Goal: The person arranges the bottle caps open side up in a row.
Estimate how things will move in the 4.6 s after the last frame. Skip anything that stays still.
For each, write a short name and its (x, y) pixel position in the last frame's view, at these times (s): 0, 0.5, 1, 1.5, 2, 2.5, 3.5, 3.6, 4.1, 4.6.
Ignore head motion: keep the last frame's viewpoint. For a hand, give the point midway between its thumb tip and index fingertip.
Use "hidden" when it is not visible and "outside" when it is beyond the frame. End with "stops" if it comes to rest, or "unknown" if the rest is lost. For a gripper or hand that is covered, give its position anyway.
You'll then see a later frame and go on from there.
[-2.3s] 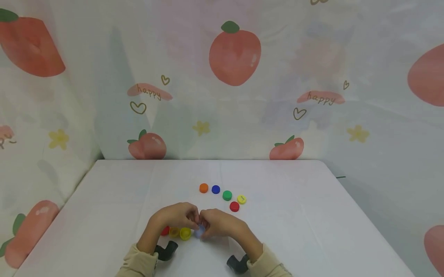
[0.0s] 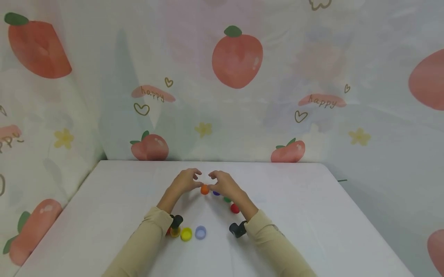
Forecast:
orange bottle cap: (205, 189) (205, 189) (205, 189) (205, 189) (204, 187) (207, 185) (209, 191) (208, 192) (209, 194) (211, 200)
left hand: (210, 179) (212, 182) (210, 187) (211, 189) (211, 188) (213, 185) (215, 191) (215, 192) (215, 195) (217, 201)
right hand: (216, 181) (215, 183) (216, 188) (214, 189) (214, 188) (215, 187) (217, 192) (218, 193) (219, 196) (222, 200)

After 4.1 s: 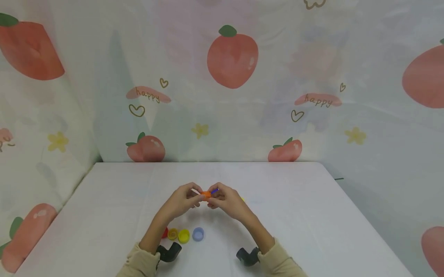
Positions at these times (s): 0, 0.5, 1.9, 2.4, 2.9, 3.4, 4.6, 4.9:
orange bottle cap: (206, 195) (208, 201) (211, 230) stops
left hand: (212, 196) (214, 202) (219, 231) (218, 232) (218, 233) (220, 228) (217, 190) (220, 189)
right hand: (216, 197) (219, 201) (222, 232) (222, 233) (221, 234) (224, 229) (228, 192) (227, 190)

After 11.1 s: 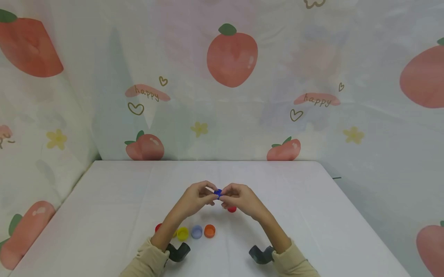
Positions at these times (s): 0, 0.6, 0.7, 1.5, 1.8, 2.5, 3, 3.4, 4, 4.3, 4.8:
dark blue bottle cap: (218, 194) (221, 200) (222, 201) (223, 220) (223, 224) (222, 229) stops
left hand: (226, 193) (230, 199) (229, 200) (231, 222) (231, 226) (231, 225) (230, 201) (232, 191) (232, 193) stops
right hand: (228, 197) (231, 201) (231, 201) (233, 223) (233, 226) (232, 229) (237, 205) (238, 191) (236, 192) (234, 194) (233, 197)

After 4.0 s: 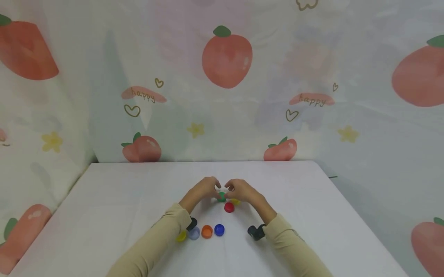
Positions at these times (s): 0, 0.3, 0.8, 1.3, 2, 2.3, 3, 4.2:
green bottle cap: (221, 197) (222, 195) (222, 194) (223, 191) (219, 187) (216, 187) (216, 194) (225, 202)
left hand: (229, 193) (228, 195) (227, 196) (228, 191) (226, 186) (224, 186) (224, 193) (231, 202)
right hand: (233, 192) (231, 194) (230, 197) (230, 192) (227, 188) (224, 188) (225, 193) (233, 204)

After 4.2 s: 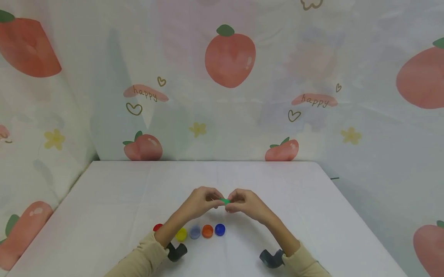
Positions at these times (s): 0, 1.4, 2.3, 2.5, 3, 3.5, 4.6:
green bottle cap: (226, 202) (233, 225) (233, 228) stops
left hand: (232, 202) (240, 224) (240, 228) (240, 225) (238, 208) (237, 201) (237, 207)
right hand: (234, 204) (240, 226) (240, 230) (241, 229) (245, 216) (243, 205) (239, 208)

